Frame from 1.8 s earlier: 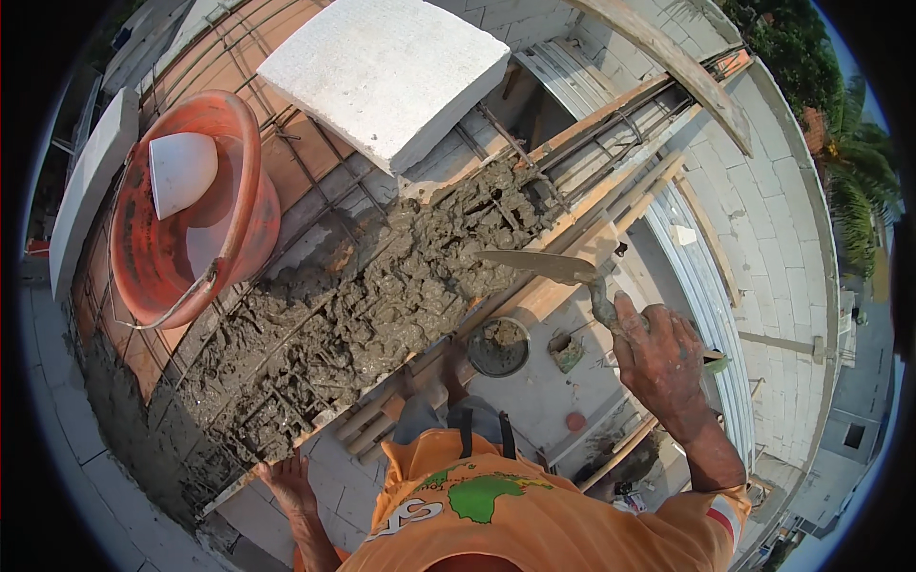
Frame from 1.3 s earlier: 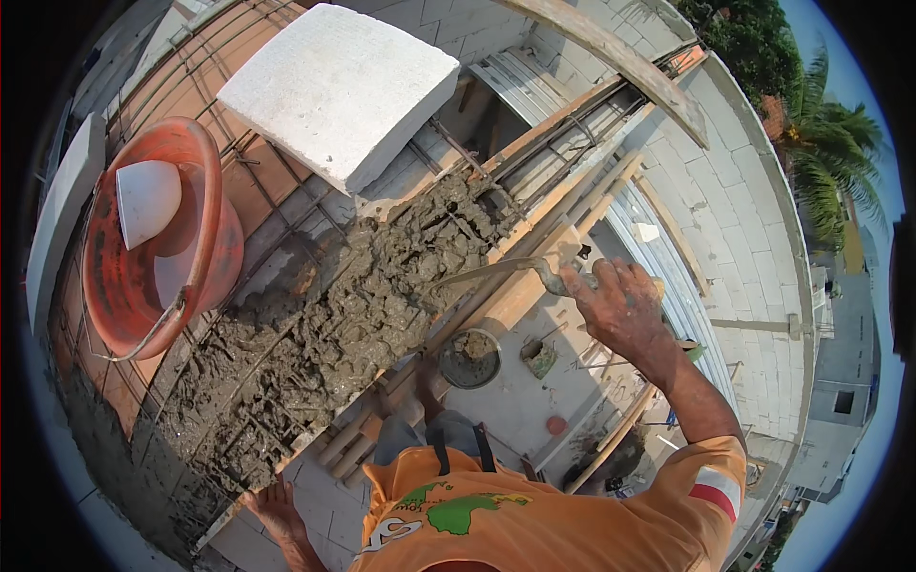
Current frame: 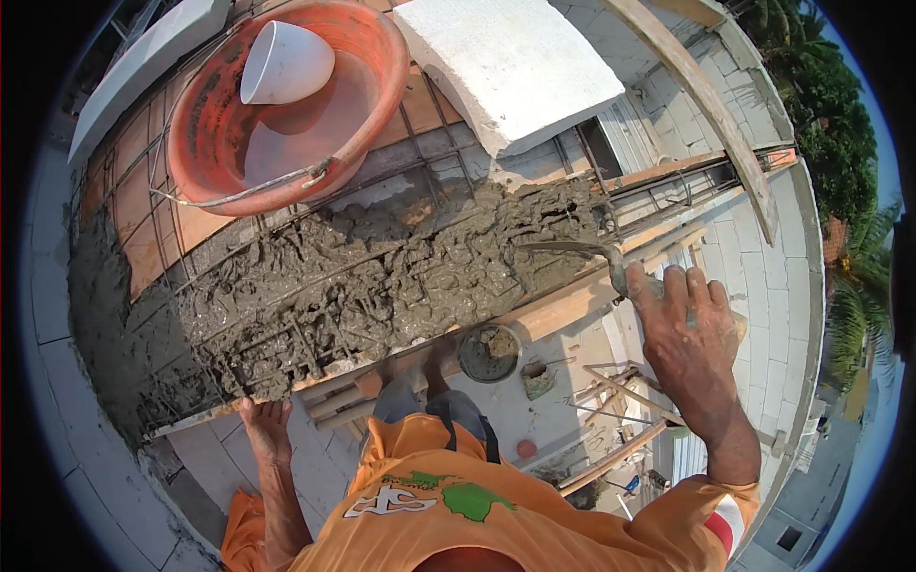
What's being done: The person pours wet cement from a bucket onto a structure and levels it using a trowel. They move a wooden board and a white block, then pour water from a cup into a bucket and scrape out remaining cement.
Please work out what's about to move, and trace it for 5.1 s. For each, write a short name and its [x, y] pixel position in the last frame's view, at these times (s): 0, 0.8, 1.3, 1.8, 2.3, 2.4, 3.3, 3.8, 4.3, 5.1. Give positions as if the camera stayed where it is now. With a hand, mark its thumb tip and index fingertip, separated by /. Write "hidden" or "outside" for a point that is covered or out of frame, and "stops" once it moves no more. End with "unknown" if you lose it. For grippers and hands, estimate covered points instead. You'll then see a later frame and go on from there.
steel trowel with wooden handle: [594, 255] [550, 331] [531, 325] [473, 310] [455, 307] [515, 315] [455, 345] [293, 354] [567, 263] [318, 298]
left hand: [245, 396]/[260, 388] [254, 390]/[264, 385] [257, 388]/[268, 384] [257, 387]/[268, 384] [259, 387]/[270, 383] [260, 387]/[270, 384] [263, 388]/[275, 379] [263, 383]/[272, 380] [259, 382]/[271, 376] [270, 384]/[276, 382]
right hand: [652, 306]/[635, 260] [530, 392]/[562, 374] [501, 385]/[538, 368] [461, 389]/[504, 357] [447, 389]/[484, 356] [483, 390]/[525, 365] [443, 408]/[475, 383] [312, 405]/[340, 379] [566, 313]/[591, 303] [343, 379]/[359, 355]

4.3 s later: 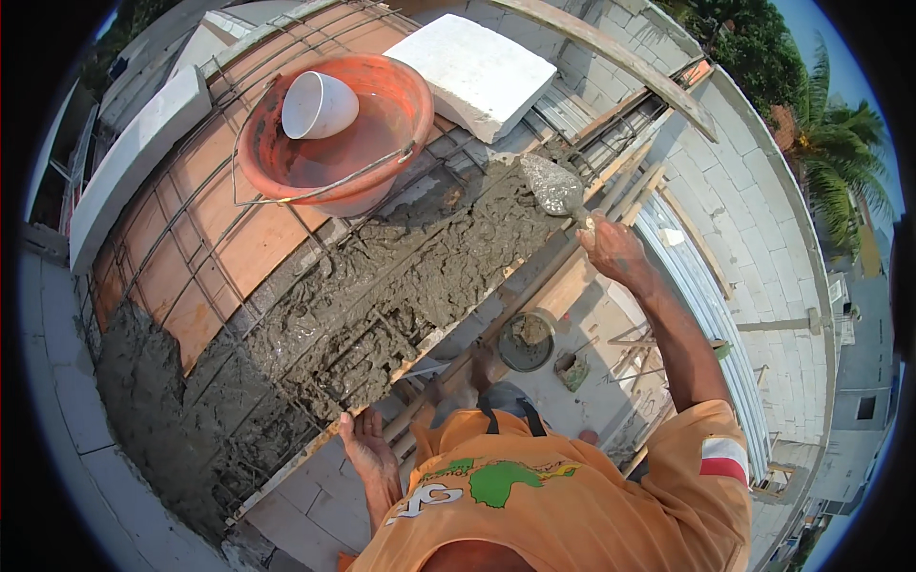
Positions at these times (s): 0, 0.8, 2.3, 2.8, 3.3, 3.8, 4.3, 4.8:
steel trowel with wooden handle: [564, 200] [398, 283] [353, 310] [337, 313] [410, 311] [592, 182] [575, 193] [582, 210]
left hand: [344, 412]/[351, 407] [355, 409]/[359, 409] [351, 416]/[366, 399] [351, 416]/[362, 402] [336, 423]/[350, 404] [328, 425]/[344, 408] [321, 431]/[337, 417] [314, 437]/[319, 432]
right hand: [580, 234]/[593, 222] [442, 341]/[447, 317] [401, 354]/[403, 314] [414, 317]/[370, 298] [469, 347]/[459, 308] [609, 220]/[619, 203] [614, 247]/[608, 214] [615, 258]/[612, 226]

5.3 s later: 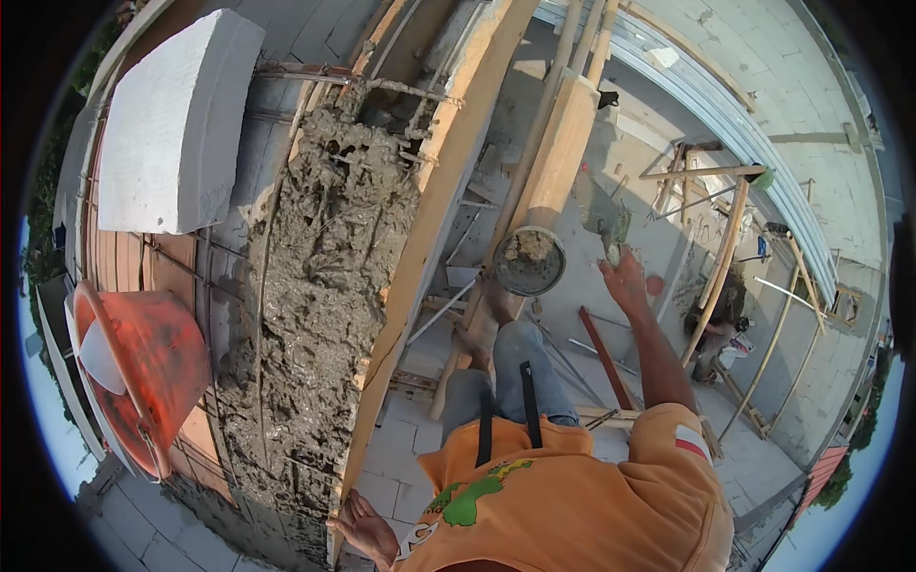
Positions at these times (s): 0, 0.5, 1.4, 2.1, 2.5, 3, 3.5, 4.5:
steel trowel with wooden handle: [605, 222] [561, 275] [539, 275] [609, 109] [410, 1] [415, 150] [389, 219] [385, 273]
left hand: [326, 520]/[344, 496] [309, 502]/[329, 495] [303, 499]/[322, 492] [337, 515]/[352, 489] [344, 513]/[355, 489] stops
right hand: [603, 261]/[615, 250] [565, 289]/[566, 290] [538, 297]/[542, 293] [684, 175]/[670, 126] [562, 21]/outside [539, 187]/[532, 140] [454, 276]/[497, 223] [455, 319]/[484, 290]

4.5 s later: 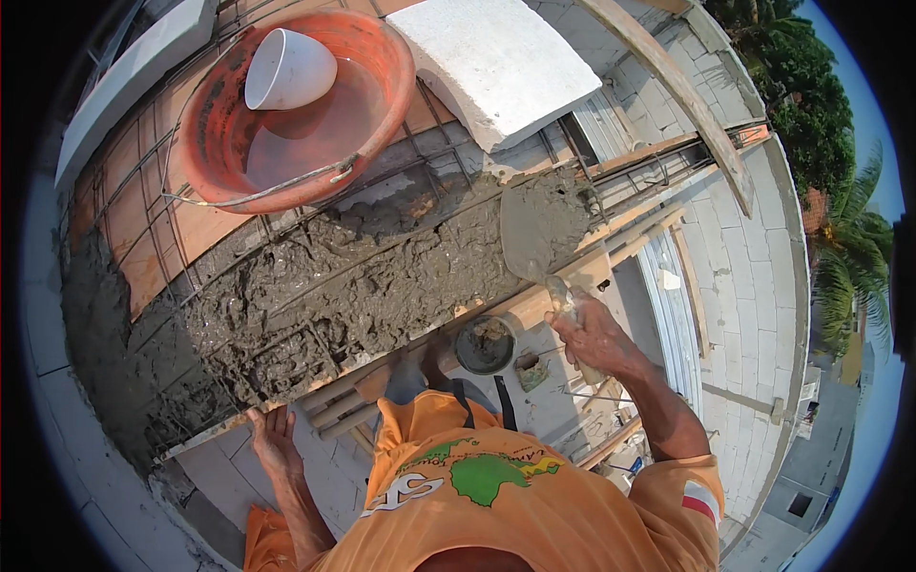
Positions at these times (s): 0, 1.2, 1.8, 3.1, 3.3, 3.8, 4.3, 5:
steel trowel with wooden handle: [541, 265] [596, 223] [614, 327] [511, 337] stops
left hand: [250, 410]/[261, 403] [240, 405]/[250, 396] [237, 406]/[256, 395] [233, 410]/[248, 401] [235, 409]/[253, 401] [230, 415]/[251, 409] [211, 415]/[226, 415] [218, 415]/[250, 413]
right hand: [552, 313]/[563, 313] [605, 272]/[620, 265] [600, 335]/[599, 341] [533, 357]/[535, 361] [538, 350]/[542, 349] [524, 336]/[528, 335] [510, 369]/[513, 377] [506, 353]/[498, 351]

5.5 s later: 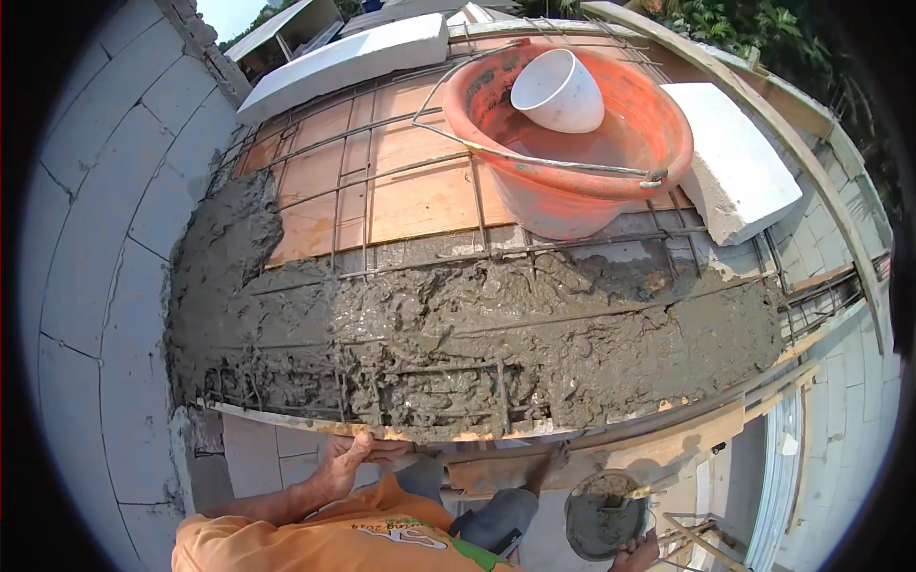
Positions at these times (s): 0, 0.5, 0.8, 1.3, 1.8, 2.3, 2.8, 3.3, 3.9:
grey cement bucket: [607, 518] outside [410, 483] [280, 201] [314, 201] stops
left hand: [363, 428]/[397, 441] [406, 430]/[438, 440] [422, 426]/[433, 448] [426, 426]/[442, 438] [410, 431]/[427, 449] [383, 424]/[421, 434] [375, 419]/[413, 426] [374, 415]/[408, 414] [418, 379]/[410, 319]

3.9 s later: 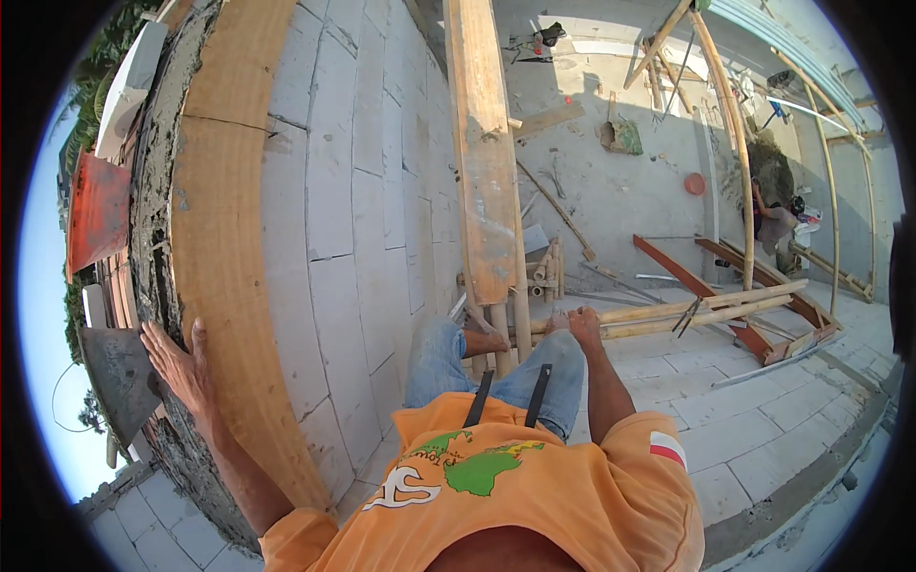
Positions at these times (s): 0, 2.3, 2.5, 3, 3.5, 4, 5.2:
long cement-stained wooden board: [487, 143] [528, 63] [510, 39] [520, 35] [515, 4] outside outside
left hand: [195, 320]/[146, 318] [219, 320]/[167, 308] [223, 325]/[173, 309] [217, 332]/[176, 319] [224, 335]/[178, 324] [215, 301]/[176, 286] [528, 13]/[534, 22]
right hand: [568, 308]/[575, 312] [576, 106]/[594, 97] [573, 79]/[587, 69] [570, 55]/[597, 47] [587, 16]/[610, 5] [596, 1]/outside [589, 34]/[592, 10]

